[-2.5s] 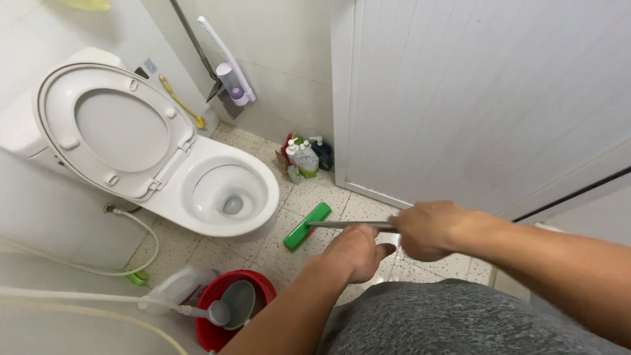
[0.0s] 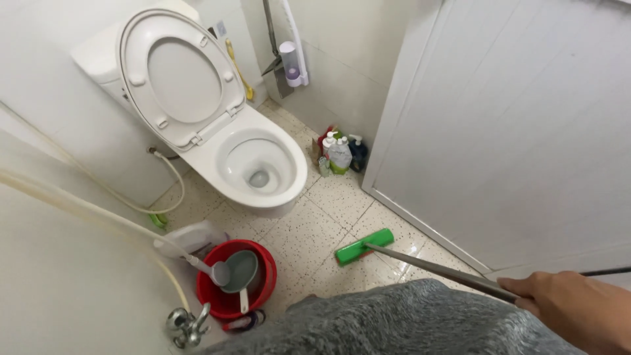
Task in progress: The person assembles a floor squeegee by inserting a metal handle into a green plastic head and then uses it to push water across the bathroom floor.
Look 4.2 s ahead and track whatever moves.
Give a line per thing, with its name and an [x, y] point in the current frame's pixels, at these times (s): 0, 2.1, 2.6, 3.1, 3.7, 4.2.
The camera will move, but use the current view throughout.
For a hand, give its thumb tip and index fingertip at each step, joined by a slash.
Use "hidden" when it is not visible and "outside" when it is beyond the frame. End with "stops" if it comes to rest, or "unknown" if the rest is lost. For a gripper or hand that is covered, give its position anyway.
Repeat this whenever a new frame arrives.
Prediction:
green floor squeegee with metal handle: [385, 251] [405, 256] [379, 219] [420, 274] [366, 233] [363, 223]
right hand: [512, 300]/[508, 294] [570, 324]/[545, 312] [454, 257]/[451, 259] [507, 321]/[488, 315] [491, 297]/[465, 284] [444, 259]/[444, 265]

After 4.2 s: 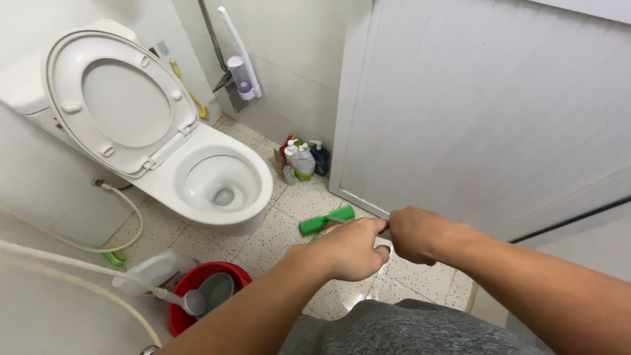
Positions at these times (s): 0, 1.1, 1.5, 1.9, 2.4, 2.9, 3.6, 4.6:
green floor squeegee with metal handle: [333, 219] [325, 218] [334, 235] [321, 234] [307, 234] [385, 269] [385, 256] [376, 277]
left hand: [383, 255]/[386, 232] [378, 246]/[376, 222] [398, 255]/[394, 233] [394, 252]/[391, 230] [382, 244]/[378, 221] [378, 246]/[376, 226] [371, 247]/[371, 230] [371, 242]/[370, 225]
right hand: [412, 240]/[413, 246] [418, 249]/[418, 257] [437, 259]/[428, 254] [419, 257]/[408, 251] [404, 256]/[392, 250] [515, 281]/[502, 273] [441, 266]/[434, 255] [516, 299]/[497, 284]

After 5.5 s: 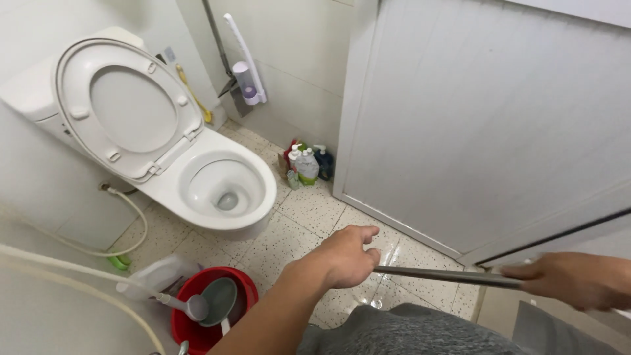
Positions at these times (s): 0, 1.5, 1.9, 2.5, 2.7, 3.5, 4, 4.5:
green floor squeegee with metal handle: [390, 270] [292, 228] [397, 266] [306, 223] [399, 252] [307, 225] [397, 250] [319, 225]
left hand: [376, 255]/[373, 231] [368, 249]/[365, 231] [384, 250]/[384, 232] [383, 249]/[382, 230] [387, 247]/[386, 228] [378, 247]/[377, 231] [381, 245]/[380, 227] [379, 252]/[378, 233]
right hand: [511, 285]/[506, 278] [397, 258]/[385, 243] [501, 286]/[495, 277] [415, 255]/[393, 241] [467, 270]/[457, 258] [411, 253]/[403, 243] [483, 269]/[478, 260] [434, 251]/[428, 242]

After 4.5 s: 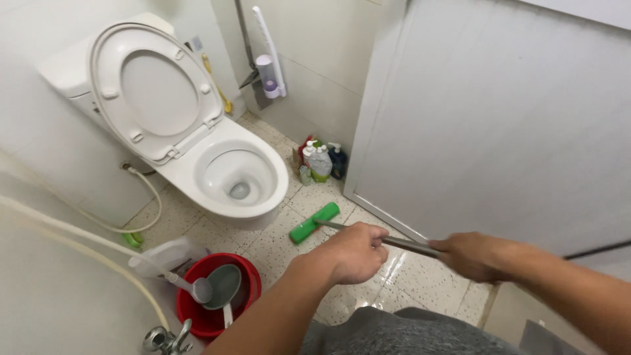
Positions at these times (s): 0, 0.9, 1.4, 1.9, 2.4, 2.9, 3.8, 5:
green floor squeegee with metal handle: [326, 223] [323, 225] [407, 266] [304, 222] [330, 231] [370, 258] [378, 247] [346, 250]
left hand: [384, 253]/[384, 234] [387, 253]/[387, 234] [394, 255]/[395, 237] [339, 227]/[343, 243] [320, 226]/[317, 239] [303, 246]/[298, 248] [336, 250]/[330, 246] [273, 230]/[264, 234]
right hand: [441, 258]/[435, 249] [430, 260]/[427, 250] [482, 299]/[478, 286] [354, 248]/[354, 269] [379, 236]/[370, 239] [391, 237]/[383, 239] [395, 235]/[388, 243] [382, 238]/[377, 237]

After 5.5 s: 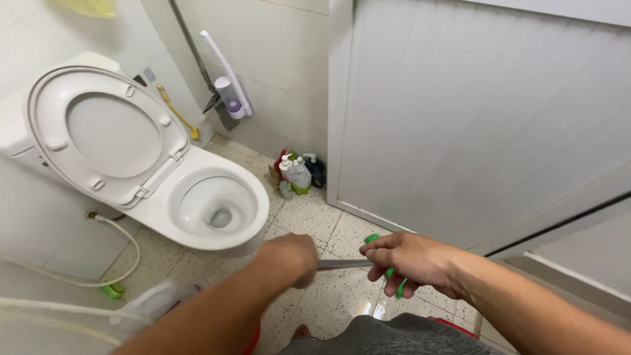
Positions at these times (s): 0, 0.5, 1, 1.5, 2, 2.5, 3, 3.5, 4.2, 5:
green floor squeegee with metal handle: [357, 263] [356, 262] [351, 288] [362, 274] [335, 274] [366, 242] [393, 265] [374, 270] [389, 278] [377, 277]
left hand: [301, 276]/[293, 272] [303, 280]/[298, 276] [257, 279]/[252, 277] [285, 262]/[282, 259] [236, 308]/[230, 313] [368, 266]/[377, 286] [359, 250]/[365, 267] [339, 242]/[339, 245] [365, 243]/[367, 247] [360, 240]/[362, 245]
right hand: [372, 252]/[366, 251] [371, 250]/[366, 247] [382, 250]/[379, 249] [378, 255]/[375, 253] [381, 252]/[378, 252] [370, 264]/[367, 280] [501, 319]/[497, 313] [499, 330]/[486, 313] [480, 309]/[459, 292] [507, 314]/[490, 301]

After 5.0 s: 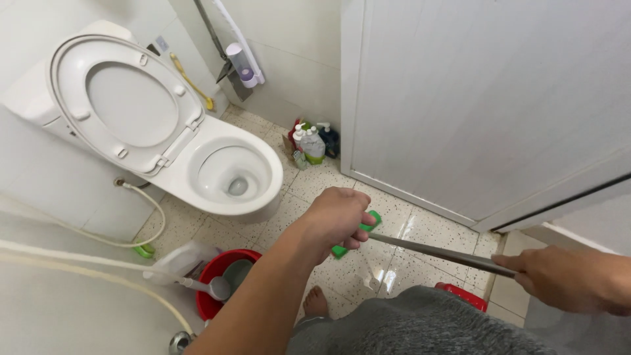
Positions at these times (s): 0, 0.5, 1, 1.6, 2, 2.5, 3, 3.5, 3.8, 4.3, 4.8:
green floor squeegee with metal handle: [383, 239] [406, 223] [409, 232] [371, 239] [296, 210] [397, 215] [295, 215] [385, 216] [292, 221] [376, 220] [362, 230]
left hand: [362, 199]/[365, 205] [389, 203]/[391, 206] [392, 199]/[393, 202] [345, 194]/[352, 199] [360, 199]/[368, 203] [380, 180]/[381, 185] [367, 181]/[371, 186] [368, 185]/[374, 192] [365, 185]/[369, 189] [352, 184]/[357, 190] [348, 184]/[354, 187]
right hand: [508, 274]/[494, 262] [459, 238]/[436, 223] [483, 246]/[458, 233] [466, 253]/[451, 240] [390, 223]/[376, 218] [463, 202]/[454, 199] [398, 209]/[407, 215] [421, 219]/[419, 218] [405, 225]/[413, 230] [425, 224]/[414, 213] [469, 222]/[458, 213]

